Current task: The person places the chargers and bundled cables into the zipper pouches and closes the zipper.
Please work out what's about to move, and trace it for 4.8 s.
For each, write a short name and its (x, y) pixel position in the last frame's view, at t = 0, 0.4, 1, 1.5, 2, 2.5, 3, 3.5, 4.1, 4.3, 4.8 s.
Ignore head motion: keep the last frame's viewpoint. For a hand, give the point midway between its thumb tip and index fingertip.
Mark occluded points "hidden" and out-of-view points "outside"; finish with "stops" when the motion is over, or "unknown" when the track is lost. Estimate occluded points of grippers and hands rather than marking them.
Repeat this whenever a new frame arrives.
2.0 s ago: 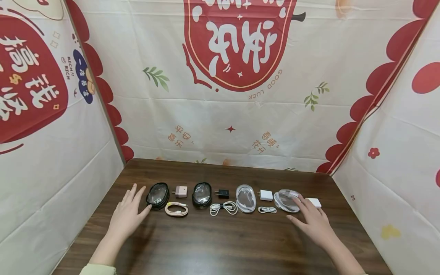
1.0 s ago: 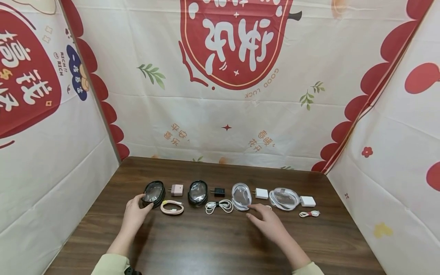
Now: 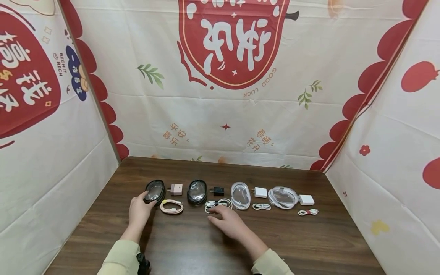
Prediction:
left hand: (158, 197) (156, 195) (155, 192) (153, 190) (149, 191) (148, 190) (149, 189) (148, 188) (148, 189) stops

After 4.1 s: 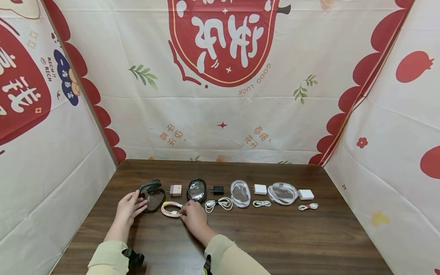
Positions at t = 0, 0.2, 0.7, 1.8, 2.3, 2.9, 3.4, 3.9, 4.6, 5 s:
black zipper pouch with clear window: (153, 196) (153, 198) (153, 202) (161, 209) (164, 211) stops
coiled pink cable with yellow tie: (173, 209) (173, 210) (176, 209) (170, 210) (167, 214) stops
left hand: (146, 192) (146, 193) (146, 195) (159, 199) stops
right hand: (187, 216) (187, 217) (189, 216) (182, 213) (179, 214) (177, 212) (180, 211) (182, 214) stops

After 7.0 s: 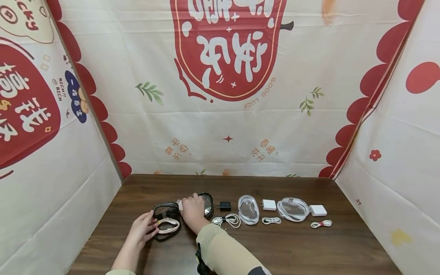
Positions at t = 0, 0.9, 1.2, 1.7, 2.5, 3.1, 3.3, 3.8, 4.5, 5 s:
black zipper pouch with clear window: (166, 220) (168, 220) (168, 220) (170, 221) (176, 224) (179, 225) (180, 226) (179, 227) (179, 230) (175, 232)
coiled pink cable with yellow tie: (168, 226) (168, 226) (168, 226) (168, 226) (168, 226) (175, 234) stops
pink charger: (180, 205) (185, 202) (189, 201) (189, 211) (181, 229) (182, 230) (181, 230) (182, 230) (181, 232) hidden
left hand: (160, 212) (161, 212) (162, 214) (164, 215) (171, 218) (175, 218) (175, 219) (174, 221) stops
right hand: (190, 208) (196, 203) (200, 202) (200, 212) (192, 228) (192, 230) (192, 230) (195, 229) (194, 223) (184, 233)

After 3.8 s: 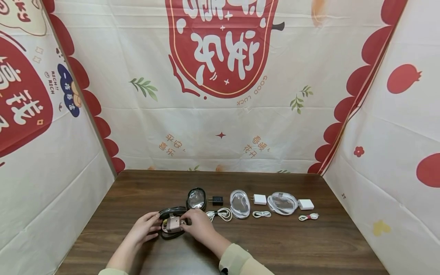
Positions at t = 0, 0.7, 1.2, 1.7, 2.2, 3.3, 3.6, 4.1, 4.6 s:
left hand: (167, 215) (163, 218) (165, 218) (169, 220) (166, 222) (163, 225) (160, 230) (162, 238) (162, 237)
right hand: (188, 223) (187, 217) (177, 226) (176, 232) (176, 234) (174, 237) unknown

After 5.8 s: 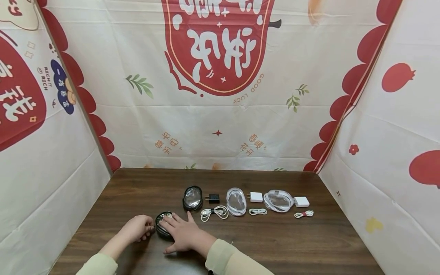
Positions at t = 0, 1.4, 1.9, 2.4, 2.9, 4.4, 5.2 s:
left hand: (159, 230) (162, 221) (161, 224) (161, 229) (164, 237) (157, 224) (157, 235)

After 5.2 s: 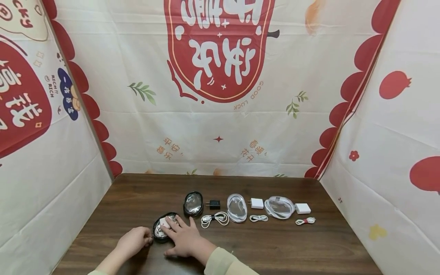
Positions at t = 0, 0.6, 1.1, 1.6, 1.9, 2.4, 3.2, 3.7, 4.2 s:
left hand: (157, 241) (157, 230) (159, 225) (156, 230) (157, 234) (160, 237) (162, 238) (161, 234) (175, 242)
right hand: (168, 239) (168, 246) (168, 246) (170, 245) (170, 245) (170, 244) (170, 244) (177, 229) (181, 225)

